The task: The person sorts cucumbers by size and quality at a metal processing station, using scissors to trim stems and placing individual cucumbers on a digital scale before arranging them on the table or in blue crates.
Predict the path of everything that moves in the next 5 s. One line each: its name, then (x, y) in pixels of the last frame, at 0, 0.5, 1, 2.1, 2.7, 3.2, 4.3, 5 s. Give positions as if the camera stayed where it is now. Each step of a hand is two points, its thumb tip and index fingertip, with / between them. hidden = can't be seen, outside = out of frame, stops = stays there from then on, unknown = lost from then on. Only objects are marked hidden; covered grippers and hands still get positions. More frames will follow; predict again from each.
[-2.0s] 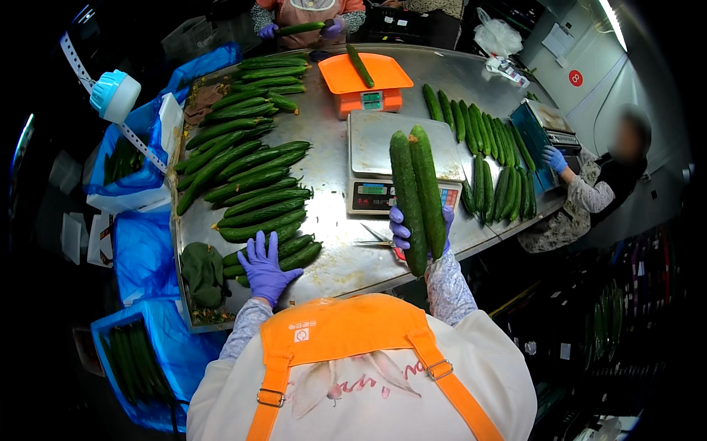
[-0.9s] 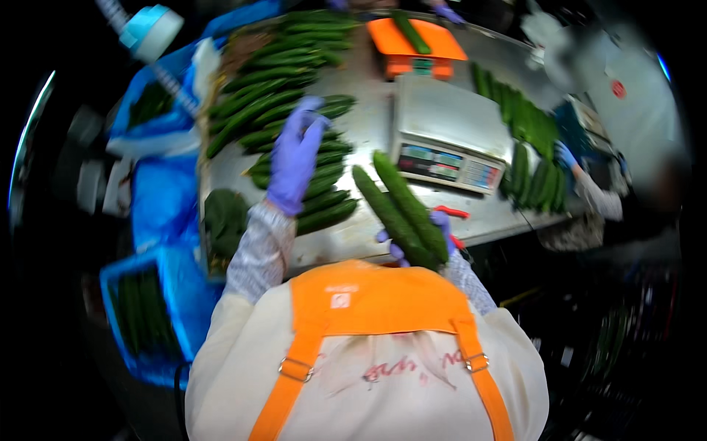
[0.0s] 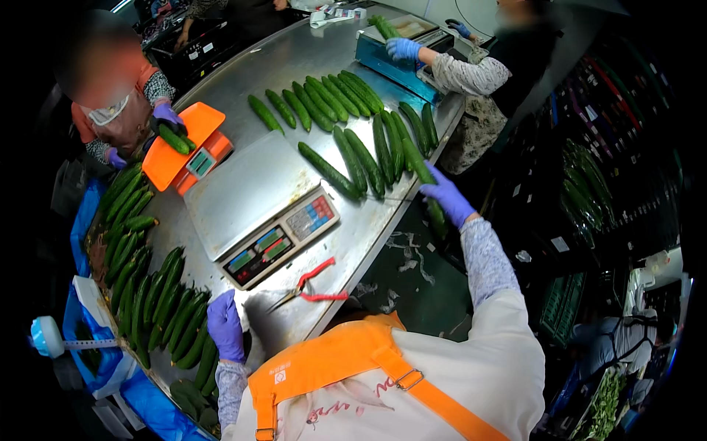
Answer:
pair of green cucumbers: (425, 182) (439, 125) (426, 121) hidden hidden hidden hidden hidden
slender dark green cucumber: hidden hidden hidden (178, 332) (187, 320) (188, 326) (178, 329) (188, 358)
green cucumber: hidden hidden hidden (165, 334) (165, 334) (165, 334) (162, 327) (163, 362)
left hand: (230, 306)/(229, 296) (240, 312)/(240, 309) (244, 302)/(242, 305) (234, 377)/(229, 374) (183, 341)/(176, 341) (189, 343)/(182, 338) (162, 341)/(154, 332) (178, 354)/(166, 346)
right hand: (421, 188)/(423, 163) (442, 138)/(443, 115) (429, 134)/(423, 114) (192, 314)/(169, 305) (212, 298)/(201, 283) (211, 306)/(198, 295) (192, 308)/(175, 294) (205, 345)/(196, 345)

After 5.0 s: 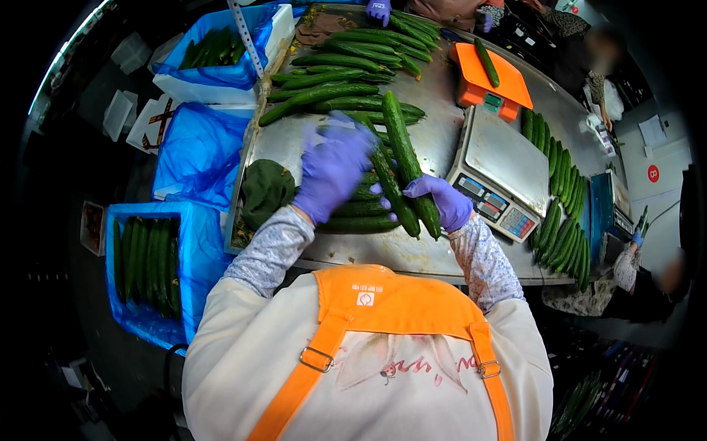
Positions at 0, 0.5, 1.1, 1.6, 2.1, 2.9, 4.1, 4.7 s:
slender dark green cucumber: (388, 180) (396, 196) (341, 210) (271, 217) (274, 201) (270, 194) (315, 198) (361, 227)
green cucumber: (408, 160) (420, 187) (345, 171) (270, 157) (287, 163) (361, 155) stops
green cucumber: (356, 225) (356, 225) (356, 225) (356, 225) (356, 225) (356, 225) (356, 225) (361, 249)
left hand: (358, 161)/(365, 144) (366, 155)/(359, 140) (315, 168)/(346, 173) (268, 196)/(248, 187) (273, 180)/(273, 179) (245, 180)/(271, 172) (276, 173)/(263, 169) (318, 230)/(312, 213)
right hand: (414, 193)/(387, 179) (422, 214)/(394, 188) (364, 205)/(357, 168) (274, 178)/(290, 149) (282, 178)/(293, 160) (364, 176)/(362, 149) (345, 215)/(344, 219) (405, 257)/(393, 232)

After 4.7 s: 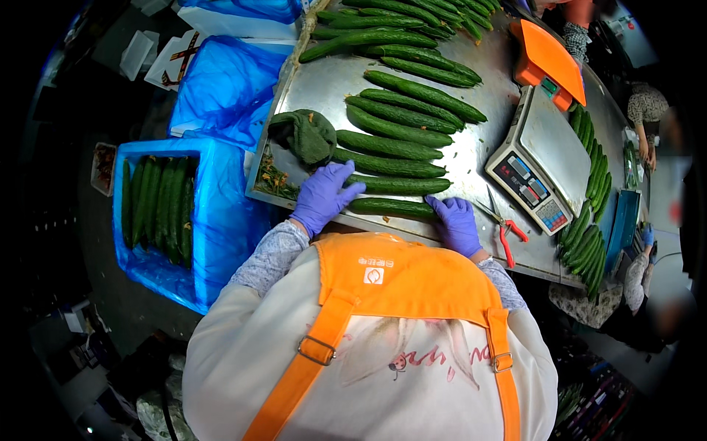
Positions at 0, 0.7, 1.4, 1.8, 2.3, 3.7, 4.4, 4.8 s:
slender dark green cucumber: (398, 185) (388, 193) (402, 191) (518, 153) (564, 147) (559, 159) stops
green cucumber: (392, 207) (390, 209) (433, 189) (533, 183) (569, 145) (570, 151) (576, 163) (576, 163)
curved green cucumber: (397, 130) (397, 130) (397, 130) (397, 130) (397, 130) (397, 130) (385, 136) (503, 144)
left hand: (352, 182)/(348, 162) (340, 180)/(337, 178) (315, 129)/(323, 131) (322, 134)/(310, 110) (315, 133)/(307, 109) stops
right hand: (437, 224)/(430, 196) (418, 218)/(412, 177) (444, 226)/(422, 210) (529, 191)/(507, 176) (549, 166)/(573, 160) (567, 157)/(581, 153) (406, 158)/(424, 144) (512, 173)/(499, 182)

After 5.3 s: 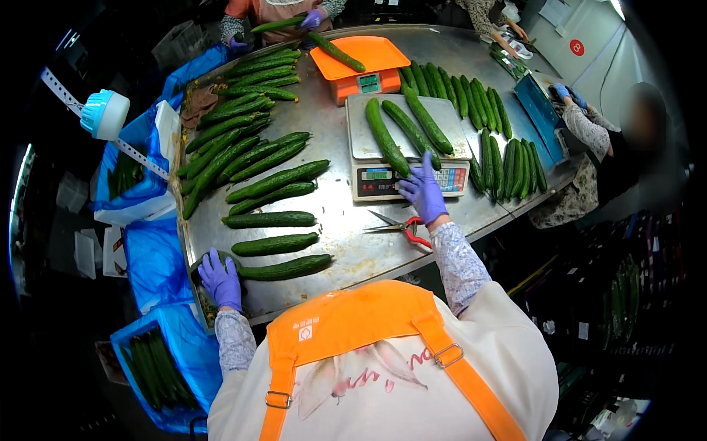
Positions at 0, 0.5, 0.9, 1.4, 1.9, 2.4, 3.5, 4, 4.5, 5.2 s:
slender dark green cucumber: (411, 132) (408, 124) (276, 210) (268, 216) stops
green cucumber: (429, 120) (429, 120) (429, 120) (429, 120) (387, 120) (350, 162) (325, 230) (481, 171) (545, 163) hidden
curved green cucumber: (386, 138) (386, 137) (386, 137) (386, 137) (380, 134) (337, 179) (310, 242) (477, 175) (545, 166) hidden
left hand: (229, 261)/(212, 249) (230, 260)/(213, 248) (230, 259)/(213, 247) (229, 263)/(212, 250) (229, 263)/(212, 251) (263, 218)/(264, 203) (305, 199)/(331, 191) (330, 195)/(350, 195) (312, 217)/(318, 215) (334, 230)/(340, 228)
right hand: (431, 153)/(405, 168) (439, 137)/(433, 150) (317, 198)/(319, 214) (390, 132)/(394, 129) (376, 145)/(393, 113) (378, 178)/(346, 171) (339, 228)/(311, 242) (467, 210)/(479, 181) (543, 183)/(549, 160) (517, 153)/(513, 147)

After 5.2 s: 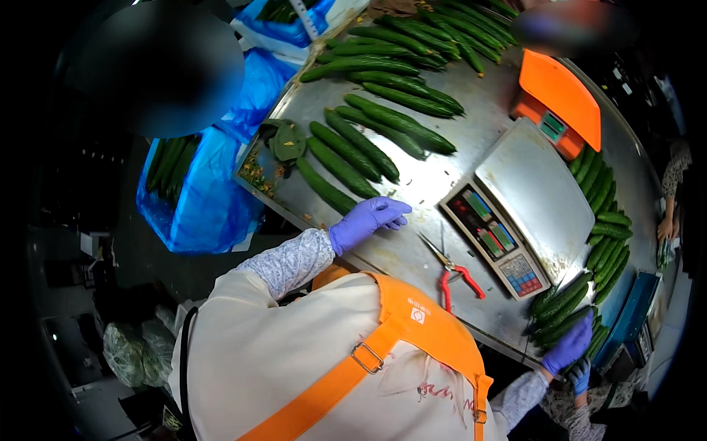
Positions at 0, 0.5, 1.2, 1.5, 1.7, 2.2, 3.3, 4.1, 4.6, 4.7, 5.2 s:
slender dark green cucumber: (362, 144) (362, 144) (362, 144) (362, 144) (362, 144) (362, 144) (374, 134) (518, 191) (502, 187) (502, 187) (509, 170)
thick green cucumber: (341, 168) (332, 157) (537, 176) (541, 183) (538, 205) stops
short green cucumber: (346, 151) (333, 137) (551, 172) (553, 181) (554, 201) (563, 205) (562, 191) (576, 211) (366, 196) (346, 191) (364, 163)
long green cucumber: (326, 189) (326, 189) (361, 164) (369, 153) (369, 153) hidden (362, 141) stops
left hand: (396, 204)/(404, 206) (304, 177)/(306, 168) (351, 169)/(357, 150) (356, 159)/(361, 136) (358, 160)/(361, 135) unknown
right hand: (582, 321)/(587, 311) (349, 180)/(361, 145) (521, 202)/(547, 202) (534, 194)/(566, 207) (570, 204)/(577, 211) (578, 216)/(578, 216) (539, 214)/(553, 213) (567, 235)/(553, 241) (408, 247)/(412, 233) (414, 256)/(419, 245) (503, 198)/(531, 183)

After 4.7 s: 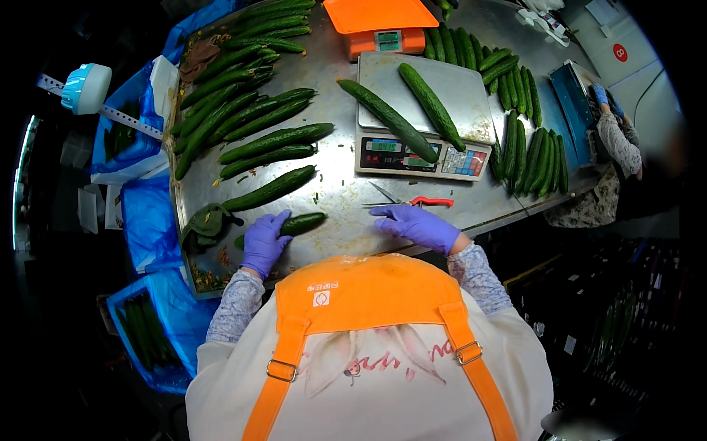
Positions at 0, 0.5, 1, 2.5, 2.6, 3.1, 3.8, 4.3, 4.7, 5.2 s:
slender dark green cucumber: (390, 119) (387, 101) (430, 104) (433, 105) (433, 105) (412, 120) (388, 200) (404, 181) (495, 177) (564, 169)
thick green cucumber: (433, 106) (433, 106) (443, 91) (452, 98) (449, 96) (421, 113) (410, 191) (399, 163) (500, 146) (565, 164)
short green cucumber: (287, 228) (280, 196) (282, 193) (281, 194) (281, 194) (254, 208) (254, 208) (254, 208) (254, 208) hidden
left hand: (289, 236)/(287, 208) (281, 203)/(276, 180) (282, 203)/(276, 180) (283, 201)/(275, 181) (284, 202)/(275, 182) (309, 179)/(303, 163) (326, 128)/(334, 140) (325, 145)/(344, 144) (331, 152)/(341, 159) (279, 209)/(281, 210)
right hand: (378, 225)/(375, 215) (401, 124)/(412, 95) (451, 104)/(460, 95) (450, 87)/(473, 79) (447, 89)/(473, 79) (416, 124)/(406, 105) (439, 200)/(382, 197) (409, 226)/(414, 174) (490, 211)/(509, 178) (562, 178)/(571, 166)

